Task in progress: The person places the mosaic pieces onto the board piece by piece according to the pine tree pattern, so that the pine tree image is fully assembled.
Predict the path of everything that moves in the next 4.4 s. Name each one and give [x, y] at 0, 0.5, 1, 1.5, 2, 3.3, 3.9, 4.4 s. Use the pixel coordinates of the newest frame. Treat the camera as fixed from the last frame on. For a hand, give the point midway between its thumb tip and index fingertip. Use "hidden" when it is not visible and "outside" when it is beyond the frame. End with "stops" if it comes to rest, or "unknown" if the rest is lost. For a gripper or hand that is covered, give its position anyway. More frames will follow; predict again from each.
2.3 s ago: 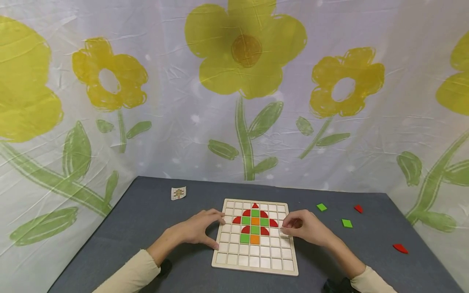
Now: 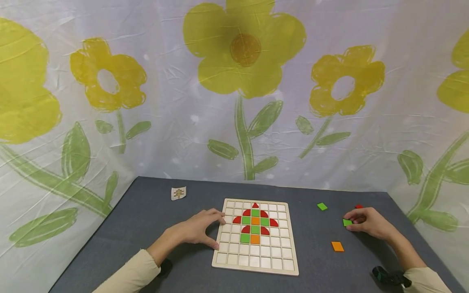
green square tile: [347, 222] [348, 222] [343, 220] [326, 223] [310, 228] [275, 238] [265, 239] [265, 240]
right hand: [338, 223] [338, 222] [334, 218] [318, 220] [303, 226] [269, 234] [258, 235] [258, 238]

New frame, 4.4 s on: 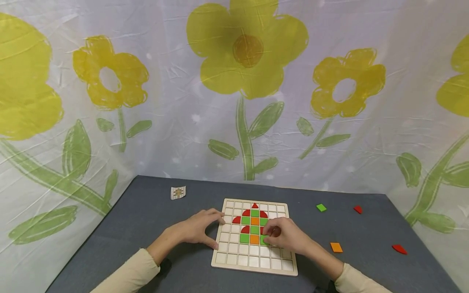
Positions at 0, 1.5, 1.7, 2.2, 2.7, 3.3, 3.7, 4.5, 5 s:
red quarter-circle tile: [399, 249] [399, 249] [399, 249] [399, 249] [399, 249] [399, 249] [399, 247] [396, 248] [384, 239]
right hand: [257, 238] [308, 232] [318, 233] [346, 234] [375, 233] [384, 241] [383, 242] [379, 245] [368, 238]

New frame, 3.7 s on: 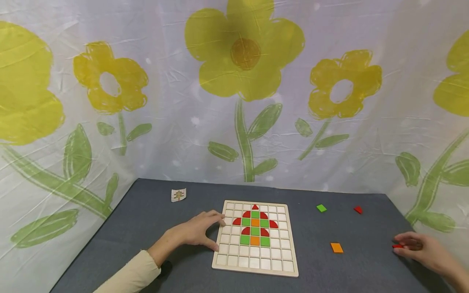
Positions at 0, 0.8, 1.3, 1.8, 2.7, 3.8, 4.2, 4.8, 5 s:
red quarter-circle tile: [399, 247] [396, 248] [383, 239] [361, 232] [325, 229] [289, 231] [272, 229] [248, 231] [242, 235]
right hand: [384, 242] [380, 245] [369, 238] [350, 231] [315, 226] [282, 226] [266, 225] [244, 227] [235, 231]

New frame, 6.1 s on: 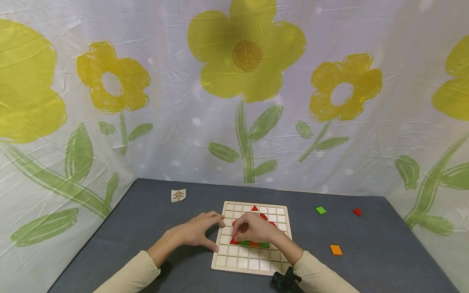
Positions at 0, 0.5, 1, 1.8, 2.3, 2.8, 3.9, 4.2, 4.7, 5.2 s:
right hand: [229, 236] [229, 237] [236, 234] [277, 225] [313, 225] [336, 217] [349, 210] stops

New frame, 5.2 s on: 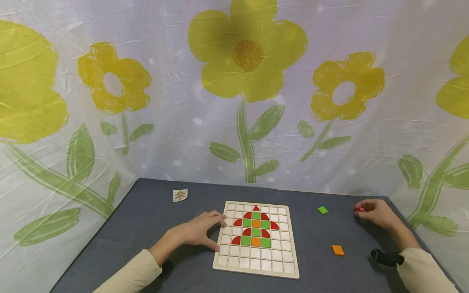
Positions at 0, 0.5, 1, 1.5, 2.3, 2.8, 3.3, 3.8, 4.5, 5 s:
red quarter-circle tile: [359, 209] [353, 203] [337, 208] [319, 219] [304, 225] [290, 232] [278, 241] stops
right hand: [347, 210] [341, 204] [326, 208] [311, 215] [293, 222] [281, 228] [269, 235] [267, 238] stops

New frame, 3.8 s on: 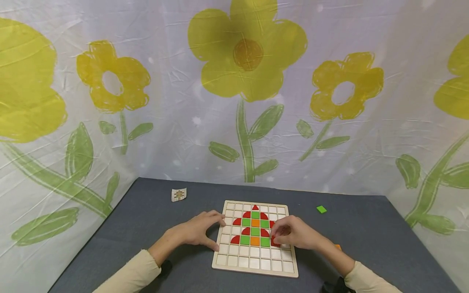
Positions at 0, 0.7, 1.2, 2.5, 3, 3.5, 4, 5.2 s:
right hand: [266, 237] [265, 239] [265, 240] [308, 219] [317, 211] [314, 208] stops

